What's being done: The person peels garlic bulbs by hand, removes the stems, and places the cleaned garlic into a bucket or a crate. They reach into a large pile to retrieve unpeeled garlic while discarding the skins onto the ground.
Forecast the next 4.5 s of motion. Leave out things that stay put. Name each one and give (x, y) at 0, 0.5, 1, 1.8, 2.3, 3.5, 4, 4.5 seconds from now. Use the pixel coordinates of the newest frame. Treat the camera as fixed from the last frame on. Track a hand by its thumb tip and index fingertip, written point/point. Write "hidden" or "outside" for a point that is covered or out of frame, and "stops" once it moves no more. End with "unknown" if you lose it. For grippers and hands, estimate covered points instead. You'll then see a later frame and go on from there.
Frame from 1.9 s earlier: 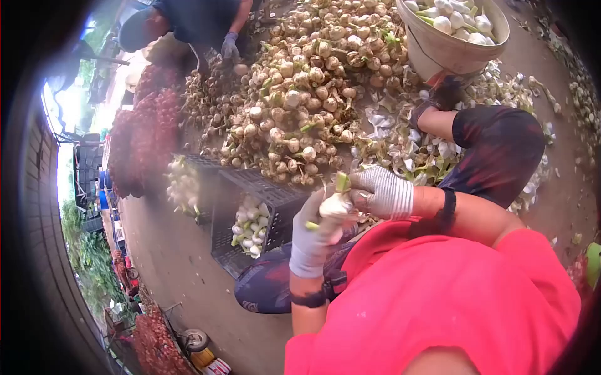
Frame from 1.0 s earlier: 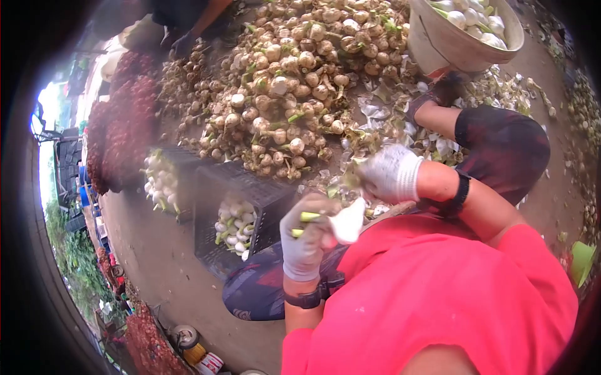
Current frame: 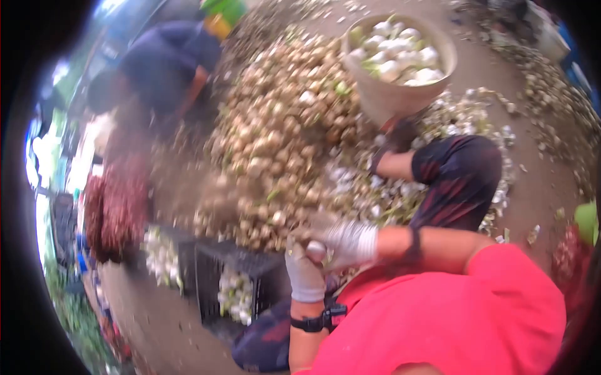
garlic bulb with green stem: hidden hidden hidden (291, 227) (306, 257) (310, 258) (305, 247) (315, 245)
left hand: (294, 238)/(303, 226) (377, 151)/(355, 121) (329, 234)/(318, 230) (295, 227)/(294, 217) (315, 258)/(294, 241) (300, 249)/(302, 243) (269, 237)/(307, 231) (302, 248)/(310, 225)
right hand: (323, 260)/(299, 234) (395, 100)/(381, 51) (319, 242)/(295, 227) (298, 230)/(296, 219) (304, 246)/(304, 253) (319, 251)/(320, 251) (321, 258)/(315, 252) (328, 240)/(324, 231)

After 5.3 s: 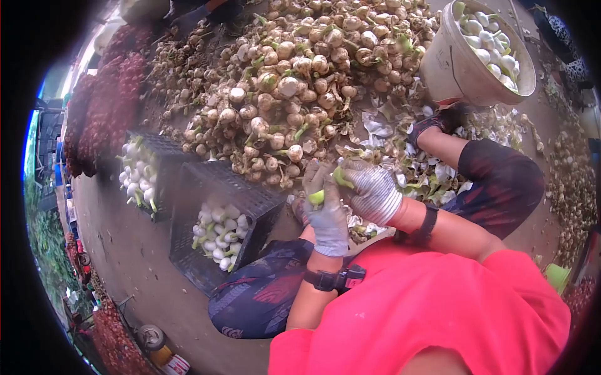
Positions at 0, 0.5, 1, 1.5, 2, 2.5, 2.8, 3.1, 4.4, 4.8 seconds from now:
garlic bulb with green stem: (333, 187) (333, 187) (292, 190) (319, 175) (346, 213) (354, 222) (359, 229) (365, 236) (350, 190) (513, 22)
garlic bulb with green stem: hidden hidden hidden hidden (355, 173) (369, 211) (364, 204) (358, 200) (348, 161) (514, 2)
left hand: (329, 179)/(326, 165) (334, 197)/(340, 190) (266, 194)/(272, 183) (324, 163)/(314, 165) (355, 187)/(337, 155) (375, 221)/(364, 190) (373, 215)/(360, 185) (358, 206)/(366, 190) (320, 157)/(340, 146) (514, 21)/outside
right hand: (342, 192)/(337, 175) (339, 178)/(336, 167) (389, 234)/(385, 230) (383, 173)/(369, 162) (364, 158)/(347, 160) (381, 196)/(381, 216) (383, 190)/(381, 205) (379, 198)/(365, 192) (414, 178)/(405, 153) (361, 104)/(356, 98)

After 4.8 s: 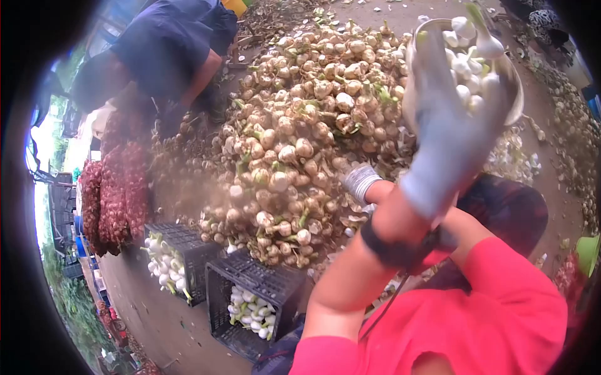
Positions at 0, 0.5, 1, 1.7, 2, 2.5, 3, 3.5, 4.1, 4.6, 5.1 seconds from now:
garlic bulb with green stem: hidden (338, 199) (352, 292) (344, 320) (348, 298) (313, 304) (352, 296) (336, 281) (352, 315) (370, 352) (359, 346)
garlic bulb with green stem: hidden hidden hidden hidden hidden hidden hidden (332, 239) (366, 312) (365, 329) (373, 307)
left hand: (490, 77)/(423, 20) (337, 226)/(313, 210) (365, 298)/(332, 282) (335, 303)/(354, 296) (328, 314)/(321, 301) (282, 302)/(303, 294) (354, 279)/(351, 268) (327, 260)/(327, 253) (372, 313)/(359, 308) (375, 339)/(363, 318) (362, 310)/(358, 309)
right hand: (350, 182)/(345, 175) (337, 191)/(333, 188) (354, 280)/(365, 292) (366, 320)/(353, 324) (361, 308)/(360, 302) (398, 322)/(394, 314) (349, 226)/(347, 212) (335, 247)/(328, 233) (368, 303)/(368, 308) (381, 324)/(375, 318) (382, 329)/(378, 325)

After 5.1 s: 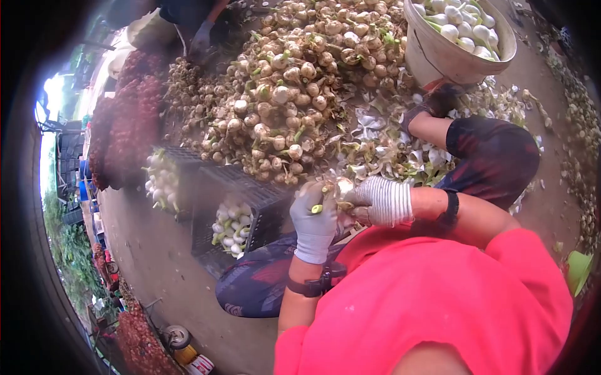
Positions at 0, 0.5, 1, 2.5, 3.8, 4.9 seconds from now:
garlic bulb with green stem: (318, 224) (307, 213) hidden hidden hidden hidden
garlic bulb with green stem: (342, 189) (316, 187) (334, 178) hidden hidden hidden
garlic bulb with green stem: hidden hidden hidden hidden (323, 186) (310, 187)
left hand: (331, 194)/(326, 190) (299, 187)/(301, 183) (335, 187)/(332, 176) (359, 186)/(355, 193) (320, 196)/(312, 169) (281, 189)/(295, 182)
right hand: (348, 214)/(346, 214) (368, 210)/(355, 185) (349, 184)/(351, 175) (454, 25)/outside (329, 168)/(331, 183) (369, 214)/(355, 204)

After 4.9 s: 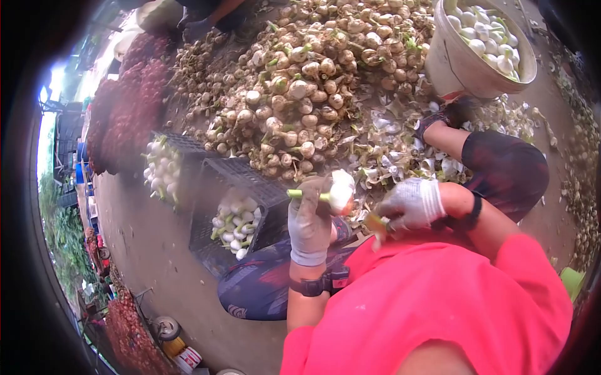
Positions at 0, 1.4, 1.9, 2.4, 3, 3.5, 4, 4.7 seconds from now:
garlic bulb with green stem: (341, 192) (326, 189) (325, 200) (329, 194) (343, 216) (359, 241) (358, 227) (345, 231)
garlic bulb with green stem: hidden hidden hidden (341, 143) (366, 204) (353, 204) (361, 199) (344, 187)
left hand: (310, 192)/(325, 185) (302, 202)/(306, 186) (302, 181)/(309, 178) (314, 171)/(316, 164) (367, 212)/(361, 182) (331, 189)/(357, 185) (350, 192)/(352, 187) (349, 209)/(350, 192)
right hand: (393, 222)/(378, 211) (382, 222)/(383, 224) (346, 168)/(335, 158) (350, 145)/(335, 136) (371, 183)/(364, 187) (382, 215)/(371, 208) (392, 200)/(382, 206) (363, 194)/(367, 188)

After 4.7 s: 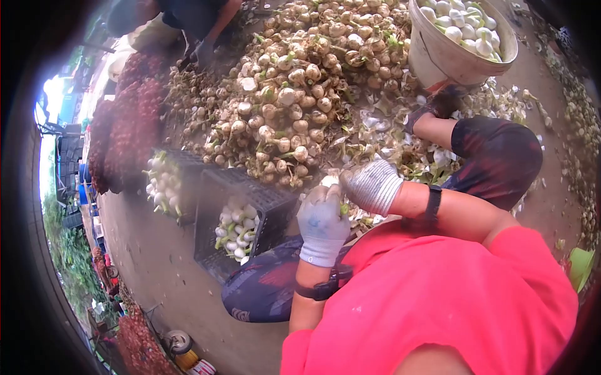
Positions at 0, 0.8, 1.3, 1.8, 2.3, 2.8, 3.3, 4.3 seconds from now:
garlic bulb with green stem: (334, 226) (319, 232) (389, 142) hidden hidden hidden hidden hidden
garlic bulb with green stem: (331, 184) (317, 195) (379, 131) hidden hidden hidden hidden hidden
garlic bulb with green stem: hidden hidden hidden hidden (330, 136) (346, 220) (331, 215) (321, 190)
left hand: (337, 204)/(336, 188) (303, 210)/(306, 197) (342, 135)/(335, 112) (311, 124)/(293, 124) (335, 141)/(325, 126) (359, 216)/(333, 202) (344, 224)/(329, 195) (296, 186)/(316, 171)
right hand: (351, 189)/(354, 183) (387, 184)/(355, 153) (390, 150)/(373, 114) (415, 57)/(416, 39) (345, 136)/(340, 136) (350, 194)/(351, 210) (353, 205)/(342, 202) (355, 195)/(351, 169)

